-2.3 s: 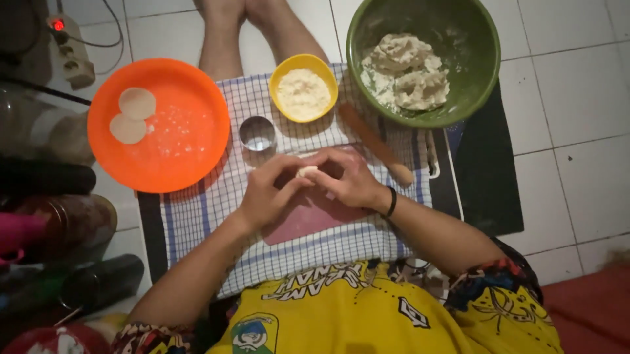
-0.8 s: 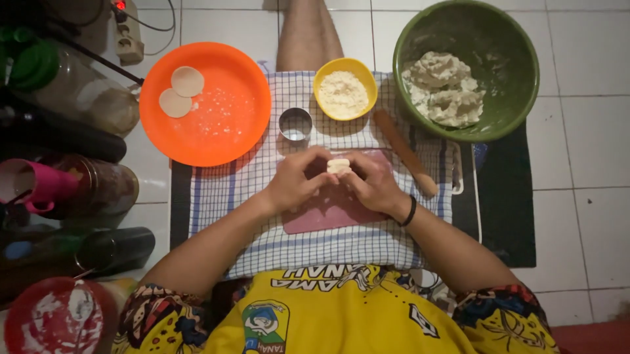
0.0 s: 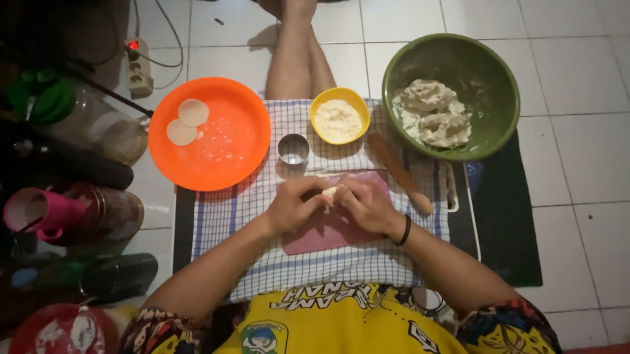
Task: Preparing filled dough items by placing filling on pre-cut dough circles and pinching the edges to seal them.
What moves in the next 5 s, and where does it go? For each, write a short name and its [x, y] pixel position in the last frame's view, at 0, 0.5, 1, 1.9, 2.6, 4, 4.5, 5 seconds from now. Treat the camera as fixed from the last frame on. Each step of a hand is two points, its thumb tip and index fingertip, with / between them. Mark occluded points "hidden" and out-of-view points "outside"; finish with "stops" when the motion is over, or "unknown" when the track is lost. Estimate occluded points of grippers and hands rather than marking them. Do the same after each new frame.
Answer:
left hand: [333, 198]/[333, 193] [336, 205]/[332, 208] [327, 194]/[326, 201] [323, 190]/[322, 202] [325, 196]/[324, 207] [327, 196]/[328, 189] [329, 191]/[330, 185] [324, 193]/[324, 187]
right hand: [337, 188]/[341, 207] [330, 197]/[343, 210] [338, 186]/[339, 204] [326, 205]/[334, 210] [329, 207]/[336, 216] [322, 207]/[333, 212] stops

